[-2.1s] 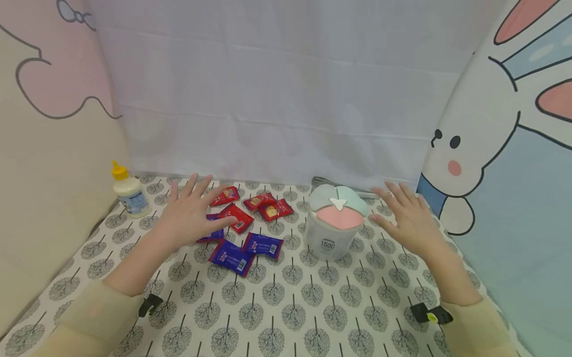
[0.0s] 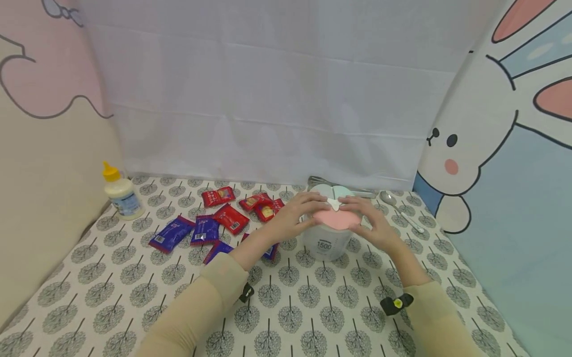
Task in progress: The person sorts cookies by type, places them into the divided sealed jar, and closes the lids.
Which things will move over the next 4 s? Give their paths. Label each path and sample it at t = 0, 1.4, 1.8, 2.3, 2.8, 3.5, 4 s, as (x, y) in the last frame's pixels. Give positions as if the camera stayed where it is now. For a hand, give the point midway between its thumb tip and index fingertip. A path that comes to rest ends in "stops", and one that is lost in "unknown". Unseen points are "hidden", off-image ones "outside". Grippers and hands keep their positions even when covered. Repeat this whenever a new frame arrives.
purple cookie packet: (267, 251) (267, 251) (267, 251) (267, 251) (260, 246) (266, 223) (295, 191)
left hand: (325, 215) (319, 197) (285, 204) (270, 234) (268, 243) (273, 216) (292, 183)

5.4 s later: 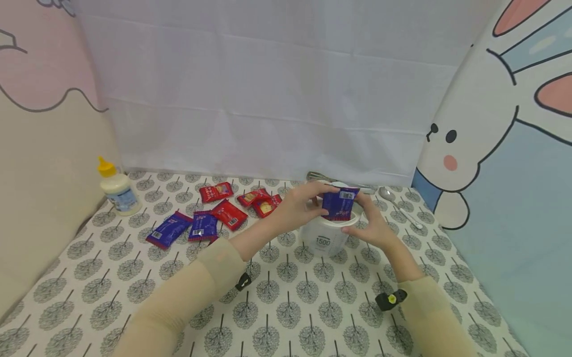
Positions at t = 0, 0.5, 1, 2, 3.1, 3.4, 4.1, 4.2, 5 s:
purple cookie packet: (340, 204) (335, 215) (324, 236) (324, 236) (324, 236) (324, 236) (324, 236) (324, 236) hidden
purple cookie packet: (227, 251) (227, 251) (227, 251) (228, 258) (263, 219) (285, 202) (335, 196) (336, 201) (332, 225)
left hand: (331, 202) (325, 223) (302, 226) (238, 257) (267, 213) (287, 196) (328, 200) (329, 207) (324, 236)

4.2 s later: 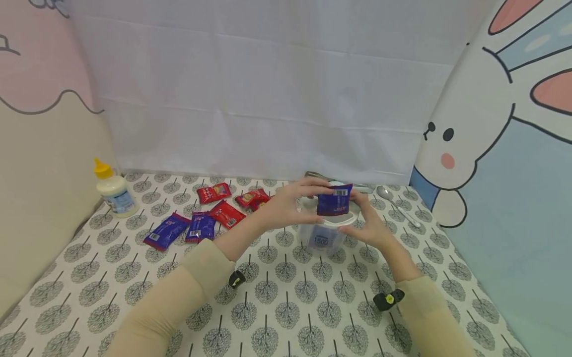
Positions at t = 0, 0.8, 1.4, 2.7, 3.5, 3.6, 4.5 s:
purple cookie packet: (334, 200) (331, 225) (323, 236) stops
purple cookie packet: (200, 226) (200, 226) (200, 226) (200, 226) (200, 225) (200, 224) (215, 198)
red cookie packet: (227, 214) (227, 214) (227, 214) (227, 214) (232, 215) (233, 215) (231, 226)
left hand: (327, 207) (323, 235) (297, 219) (199, 217) (200, 220) (200, 219) (220, 191)

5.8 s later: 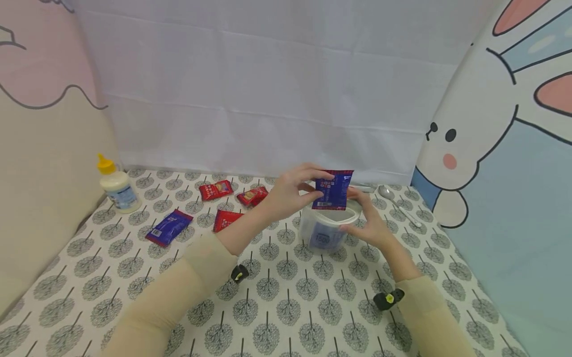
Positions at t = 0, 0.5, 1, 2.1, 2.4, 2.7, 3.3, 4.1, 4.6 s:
purple cookie packet: (333, 189) (337, 205) (335, 219) (329, 223) stops
purple cookie packet: (170, 227) (170, 227) (170, 227) (170, 227) (170, 227) (170, 227) (174, 228) (186, 218) (207, 201)
left hand: (326, 186) (330, 210) (327, 227) (240, 203) (210, 208) (185, 213) (179, 223) (194, 214) (210, 197)

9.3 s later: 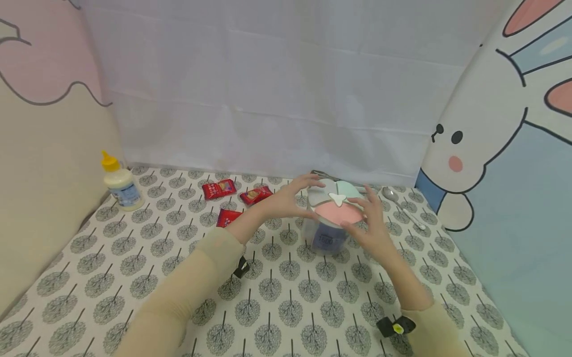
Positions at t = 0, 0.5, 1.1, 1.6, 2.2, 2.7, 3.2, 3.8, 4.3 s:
left hand: (321, 203) (321, 204) (323, 210) (316, 200) (314, 202) (313, 206) (308, 213) (306, 205) (313, 207)
right hand: (344, 211) (343, 209) (338, 202) (339, 203) (332, 213) (334, 211) (342, 214) (344, 214) (329, 217)

